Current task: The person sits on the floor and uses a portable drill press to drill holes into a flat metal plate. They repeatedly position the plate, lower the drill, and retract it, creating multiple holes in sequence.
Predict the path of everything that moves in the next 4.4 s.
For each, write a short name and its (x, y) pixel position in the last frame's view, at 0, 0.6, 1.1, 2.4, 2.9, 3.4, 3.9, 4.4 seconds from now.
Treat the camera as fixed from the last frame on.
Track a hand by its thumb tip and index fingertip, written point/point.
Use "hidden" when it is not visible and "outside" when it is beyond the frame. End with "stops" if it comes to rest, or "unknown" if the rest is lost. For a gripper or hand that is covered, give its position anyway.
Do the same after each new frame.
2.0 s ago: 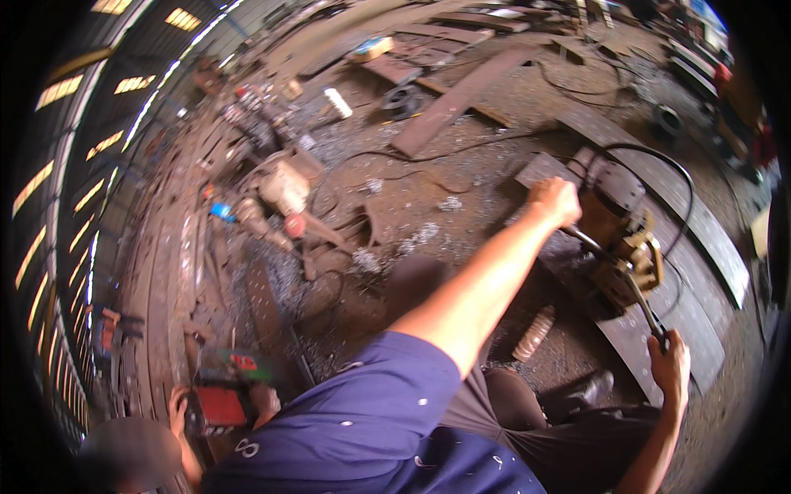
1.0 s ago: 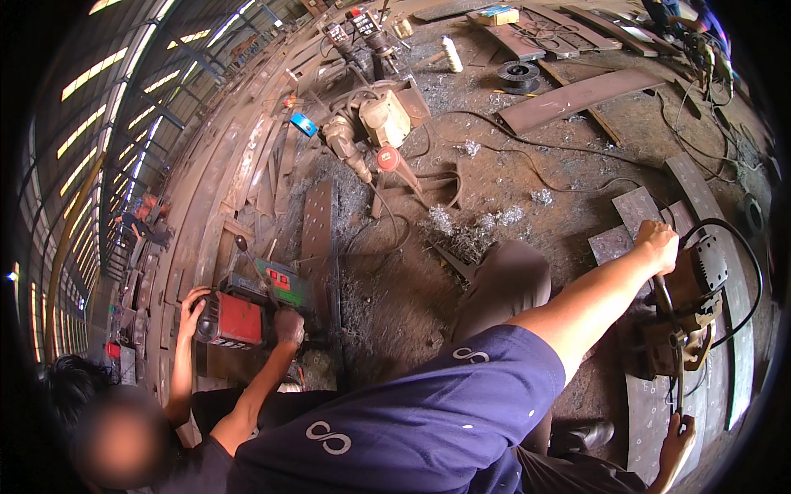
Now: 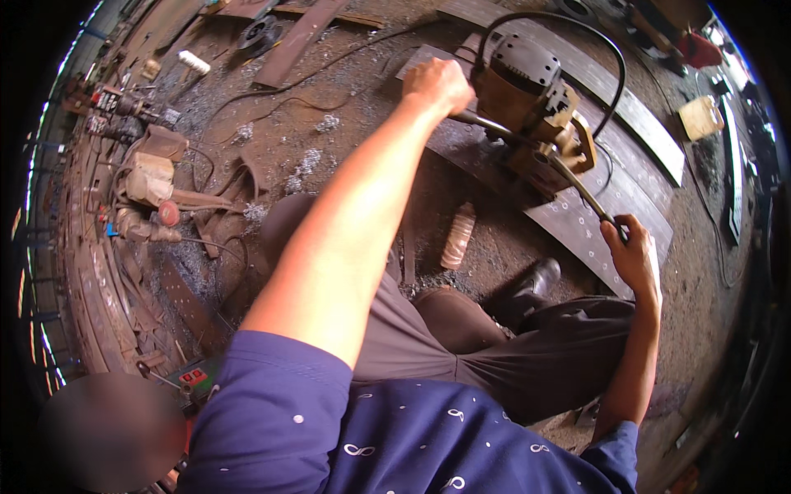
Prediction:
left hand: (453, 90)/(448, 89) (460, 86)/(444, 79) (452, 85)/(444, 82) (453, 91)/(446, 88) (449, 88)/(444, 86) (430, 71)/(451, 78) (560, 273)/(569, 236) (559, 208)/(551, 196)
right hand: (607, 225)/(617, 224) (607, 225)/(617, 223) (607, 224)/(616, 225) (611, 224)/(619, 219) (622, 210)/(630, 207) (678, 207)/(673, 203) (631, 194)/(658, 155) (586, 239)/(603, 218)

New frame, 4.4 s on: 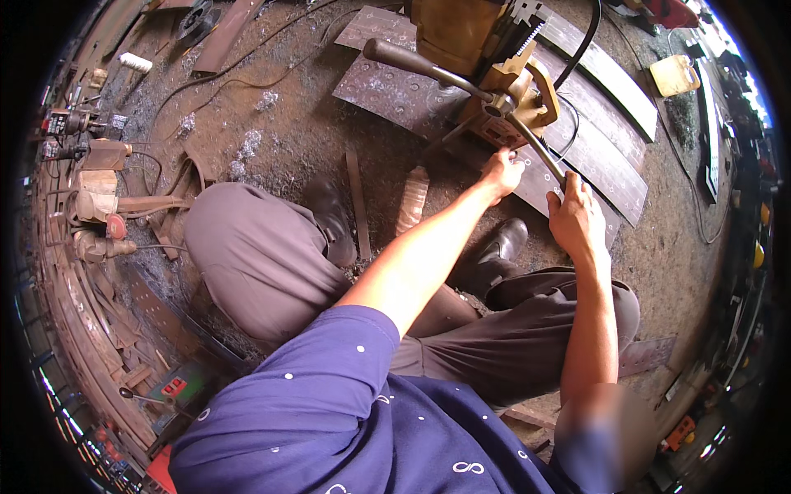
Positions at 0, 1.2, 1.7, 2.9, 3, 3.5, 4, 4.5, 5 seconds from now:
yellow portable drill press with feed handles: (494, 68) (503, 79) (503, 86) (487, 132) stops
narrow flat metal strip: (357, 204) (353, 187) (346, 173) (446, 133) (447, 133) (451, 134) (438, 124) (429, 124) (372, 132)
left hand: (520, 164)/(511, 152) (368, 231)/(355, 221) (363, 203)/(358, 208) (425, 136)/(428, 149) (430, 144)/(431, 159) (432, 130)/(439, 145) (429, 122)/(438, 141) (422, 128)/(429, 139) (370, 139)/(382, 150)
right hand: (553, 198)/(571, 174) (487, 174)/(505, 178) (480, 168)/(496, 173) (478, 169)/(484, 164) (479, 171)/(485, 166) (478, 167)/(487, 167) stops

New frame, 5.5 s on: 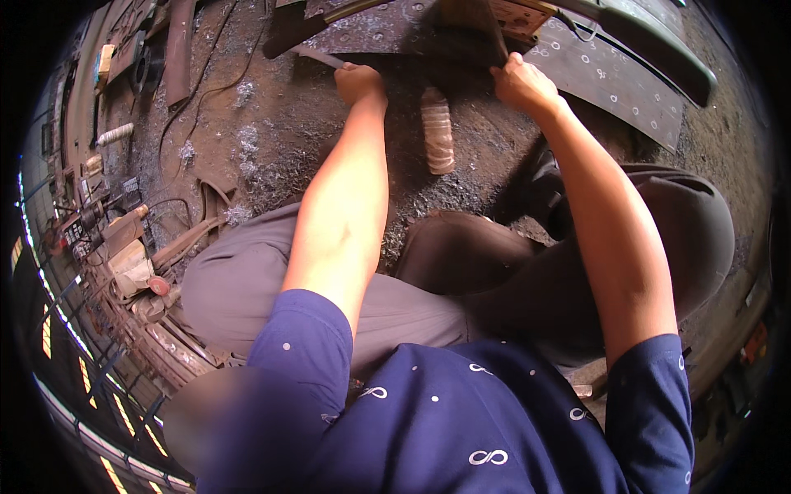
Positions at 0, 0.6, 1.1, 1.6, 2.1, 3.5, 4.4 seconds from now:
yellow portable drill press with feed handles: (501, 15) outside outside outside outside outside outside
narrow flat metal strip: (326, 59) (264, 60) (376, 57) (277, 5) outside (319, 84) (396, 183)
left hand: (347, 65)/(355, 69) (304, 55)/(313, 61) (368, 91)/(361, 95) (283, 23)/(281, 25) (295, 20)/(287, 24) (351, 101)/(354, 109) (354, 91)/(366, 104)
right hand: (493, 67)/(513, 69) (501, 75)/(522, 78) (503, 78)/(524, 80) (510, 80)/(527, 77) (515, 96)/(531, 90) (494, 76)/(514, 75) (545, 82)/(550, 81)

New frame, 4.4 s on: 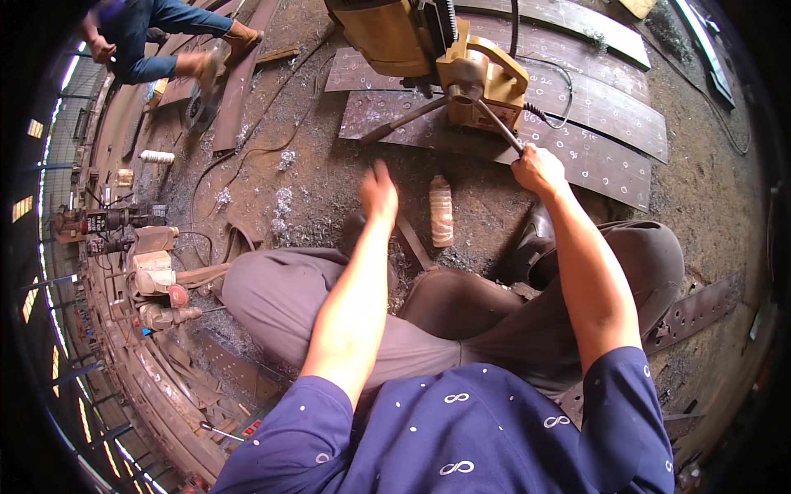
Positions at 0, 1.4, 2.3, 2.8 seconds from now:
yellow portable drill press with feed handles: (451, 59) (450, 74) (448, 84) (474, 77)
left hand: (387, 163)/(394, 176) (352, 71)/(346, 89) (391, 141)/(389, 158) (327, 113)/(334, 113)
right hand: (527, 162)/(532, 162) (566, 158)/(565, 155) (605, 113)/(647, 116) (477, 149)/(484, 143)

